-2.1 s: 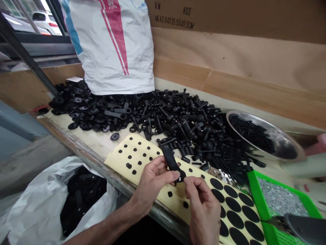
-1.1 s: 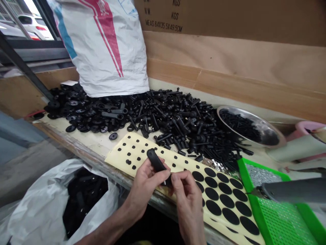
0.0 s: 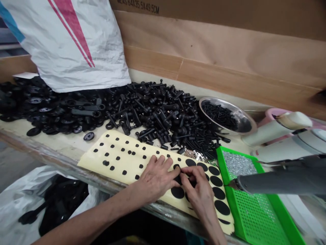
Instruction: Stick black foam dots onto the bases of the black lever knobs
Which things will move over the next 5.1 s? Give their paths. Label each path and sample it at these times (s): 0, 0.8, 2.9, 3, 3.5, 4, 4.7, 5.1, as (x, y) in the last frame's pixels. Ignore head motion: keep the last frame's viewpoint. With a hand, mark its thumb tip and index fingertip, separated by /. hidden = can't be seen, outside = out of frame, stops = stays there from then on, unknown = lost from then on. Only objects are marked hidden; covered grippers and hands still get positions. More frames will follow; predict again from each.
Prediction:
black lever knob: hidden hidden hidden (172, 130) (150, 151) stops
black foam ring: (178, 169) (181, 175) (267, 154) (216, 125) (180, 141) (161, 162) (157, 163) (157, 162)
left hand: (179, 183)/(178, 169) (175, 173)/(179, 170) (178, 116)/(176, 115) (177, 111)/(173, 120) (153, 147)/(159, 145) (156, 149)/(159, 152) stops
right hand: (183, 172)/(182, 171) (189, 176)/(187, 179) (232, 184)/(249, 159) (188, 155)/(216, 135) (175, 160)/(186, 149) (168, 164)/(169, 173) stops

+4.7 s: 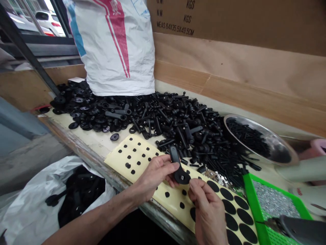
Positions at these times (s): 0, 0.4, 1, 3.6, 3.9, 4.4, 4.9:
black lever knob: (177, 165) (177, 164) (176, 165) hidden (53, 208) stops
black foam ring: hidden hidden hidden (186, 193) (186, 193) (186, 193) (193, 190)
left hand: (183, 162)/(184, 167) (183, 162)/(184, 166) (181, 162)/(183, 166) (167, 178)/(174, 171) (178, 198)/(187, 192) (181, 205)/(185, 194) (189, 185)/(189, 191)

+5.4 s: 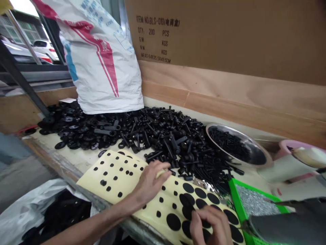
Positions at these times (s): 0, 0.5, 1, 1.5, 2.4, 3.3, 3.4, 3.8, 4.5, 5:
black lever knob: hidden (158, 142) (162, 178) (163, 182) (165, 182) stops
black foam ring: (187, 201) (187, 186) (188, 171) (173, 194) stops
left hand: (169, 171)/(173, 168) (163, 147)/(166, 147) (164, 179)/(168, 176) (164, 184)/(168, 179) (167, 184)/(171, 177) stops

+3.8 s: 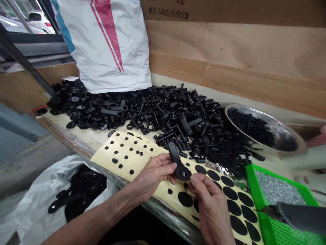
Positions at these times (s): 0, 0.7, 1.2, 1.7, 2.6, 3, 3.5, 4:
black lever knob: (177, 162) (178, 162) (178, 162) (178, 161) (173, 162) (167, 162) (161, 170) hidden
black foam ring: (184, 174) (185, 174) (185, 174) (184, 172) (183, 175) (177, 175) (169, 182) hidden
left hand: (180, 165)/(184, 160) (180, 164)/(185, 160) (181, 164)/(185, 160) (180, 164)/(185, 159) (181, 171)/(179, 161) (176, 171)/(175, 163) (171, 170)/(171, 169) unknown
right hand: (192, 175)/(191, 181) (193, 176)/(193, 183) (193, 175)/(192, 182) (192, 174)/(191, 180) (186, 176)/(187, 184) (190, 176)/(198, 166) (175, 177)/(171, 183) (192, 204)/(192, 193)

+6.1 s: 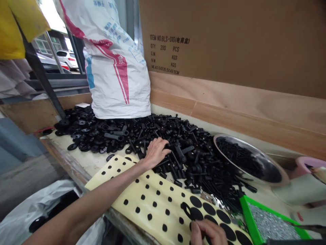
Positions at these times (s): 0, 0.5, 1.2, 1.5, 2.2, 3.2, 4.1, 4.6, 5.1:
black lever knob: (180, 153) (180, 162) (168, 189) (172, 194) (171, 193) (170, 191) (165, 190) (159, 192) hidden
black foam ring: hidden hidden (201, 198) (180, 208) (178, 207) (176, 204) (175, 203) (166, 212) hidden
left hand: (170, 151)/(169, 145) (181, 152)/(183, 148) (170, 187)/(174, 191) (172, 190)/(177, 197) (172, 189)/(177, 197) (170, 189)/(175, 196) (173, 200)/(171, 190) (167, 198)/(167, 194) (147, 203)/(151, 196)

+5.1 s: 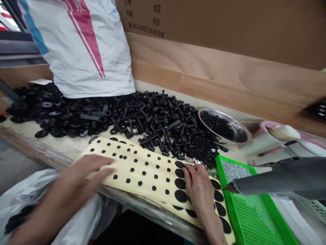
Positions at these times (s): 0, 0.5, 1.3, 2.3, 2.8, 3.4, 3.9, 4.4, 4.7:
black lever knob: hidden hidden hidden hidden hidden (168, 152) (157, 156) (155, 154) (156, 157)
black foam ring: (179, 164) (179, 164) (178, 170) (184, 170) (196, 158) (211, 142) (182, 151) (170, 166) (165, 166)
left hand: (134, 175)/(138, 168) (179, 174)/(179, 169) (176, 180)/(179, 175) (179, 162)/(180, 166) (158, 126)/(157, 120) (162, 145)/(163, 148) (156, 157)/(160, 162) (156, 155)/(156, 160) (158, 158)/(158, 156)
right hand: (187, 168)/(184, 166) (185, 165)/(182, 164) (184, 173)/(183, 175) (189, 176)/(190, 178) unknown

